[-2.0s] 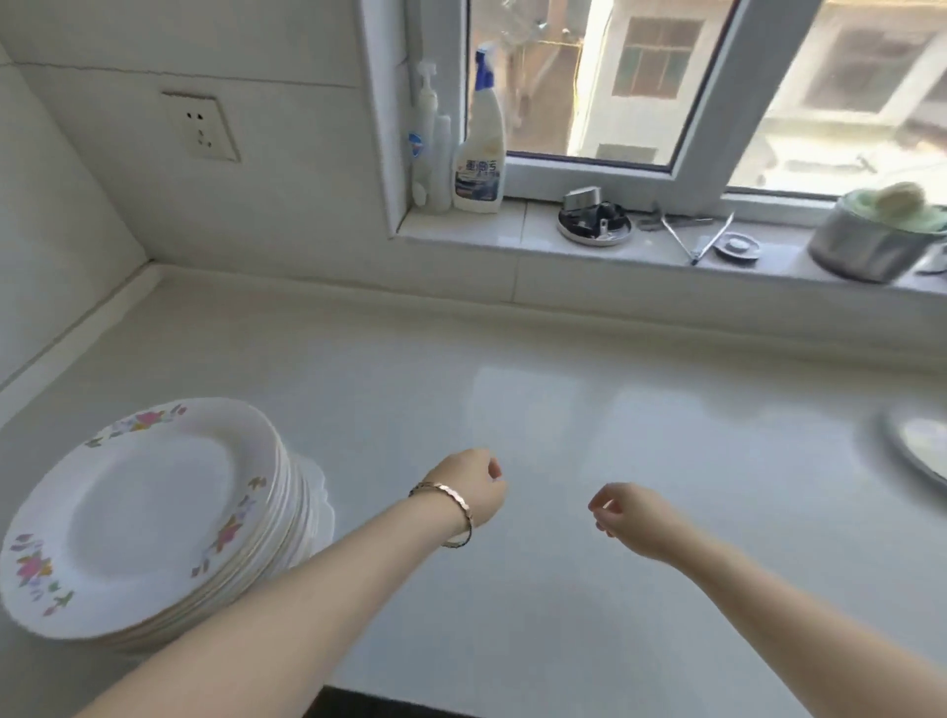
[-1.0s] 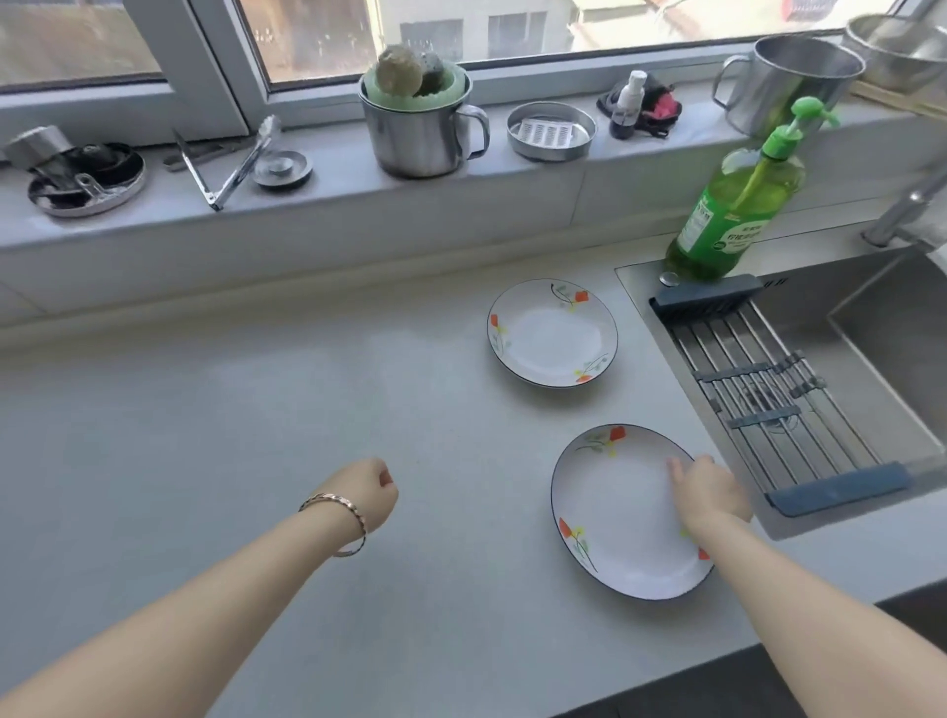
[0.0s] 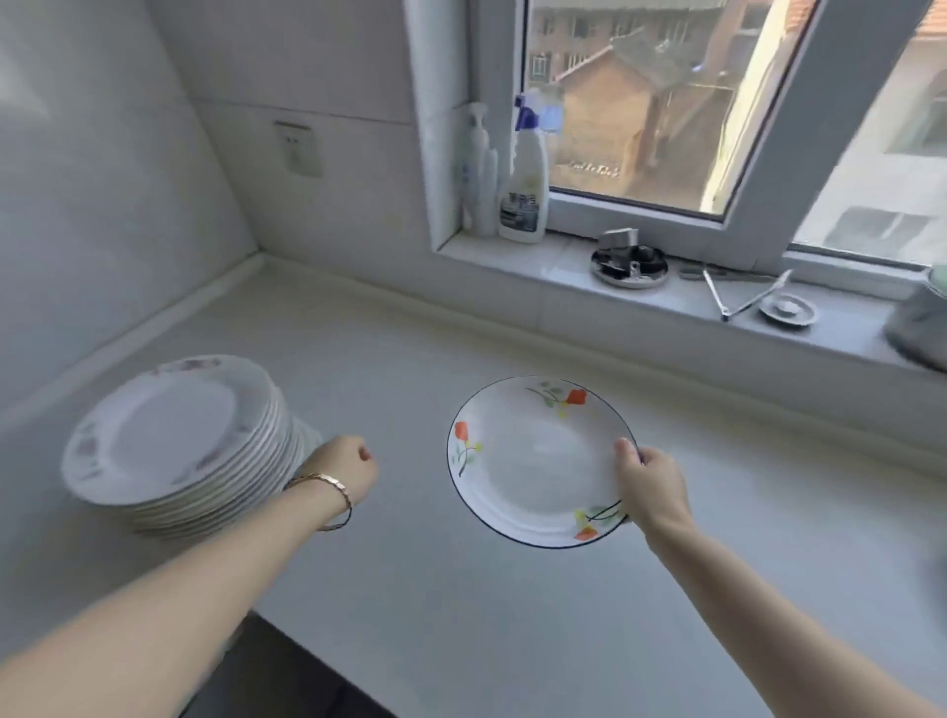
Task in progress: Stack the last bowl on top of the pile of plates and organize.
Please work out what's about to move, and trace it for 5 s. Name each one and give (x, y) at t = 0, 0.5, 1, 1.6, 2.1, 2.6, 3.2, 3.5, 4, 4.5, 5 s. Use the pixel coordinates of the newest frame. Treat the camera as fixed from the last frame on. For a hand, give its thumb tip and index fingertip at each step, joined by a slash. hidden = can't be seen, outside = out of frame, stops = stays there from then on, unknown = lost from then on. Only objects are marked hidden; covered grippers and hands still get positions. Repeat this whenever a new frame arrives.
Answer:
blue-rimmed plate with orange flowers: (543, 462) (225, 391) (170, 407) stops
blue-rimmed plate with orange flowers: outside outside outside outside outside outside outside outside (745, 528) (383, 470) (212, 394)
left hand: (362, 460)/(367, 474) (146, 476)/(143, 490) (67, 503)/(63, 514) (165, 521)/(143, 534) (431, 505)/(429, 519) (761, 559)/(768, 572) (846, 570)/(853, 585) (807, 557)/(822, 575) (580, 519)/(592, 534) (205, 556)/(198, 578) (68, 548)/(67, 555)
right hand: (622, 444)/(637, 474) (320, 376)/(304, 397) (251, 397)/(251, 416) (312, 407)/(327, 430) (584, 542)/(579, 555) outside outside outside (851, 526)/(856, 553) (447, 464)/(440, 482) (270, 365)/(261, 382)

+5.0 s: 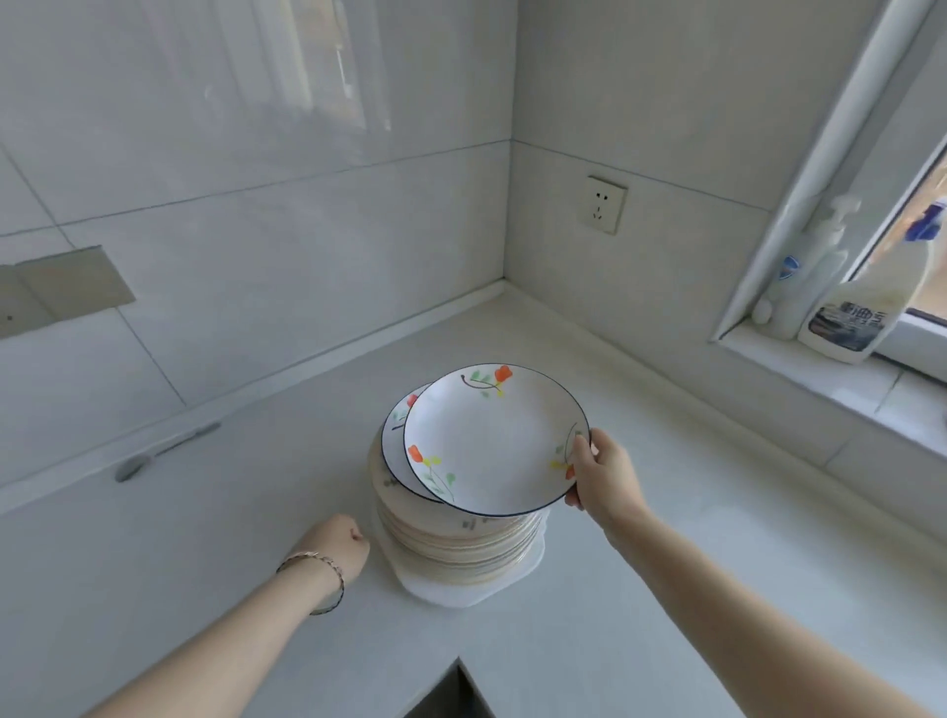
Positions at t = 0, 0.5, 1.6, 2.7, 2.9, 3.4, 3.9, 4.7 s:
blue-rimmed plate with orange flowers: (451, 441) (451, 441) (472, 456) (485, 367) (490, 337) (499, 285) (506, 270) (504, 263)
blue-rimmed plate with orange flowers: (497, 440) (473, 437) (475, 449) (485, 363) (490, 334) (500, 280) (507, 265) (505, 258)
stack of white floral plates: (459, 518) (459, 518) (464, 523) (485, 421) (489, 383) (493, 320) (499, 307) (492, 278)
left hand: (347, 538)/(352, 550) (320, 519)/(326, 528) (380, 551)/(385, 543) (436, 458)/(434, 453) (445, 422)/(447, 419) (460, 362)/(457, 356) (469, 355)/(469, 349) (439, 289)/(425, 286)
right hand: (578, 440)/(573, 460) (540, 418)/(532, 440) (517, 569)/(512, 568) (534, 463)/(531, 457) (533, 424)/(531, 418) (534, 361)/(534, 358) (546, 347)/(543, 349) (553, 315)/(552, 315)

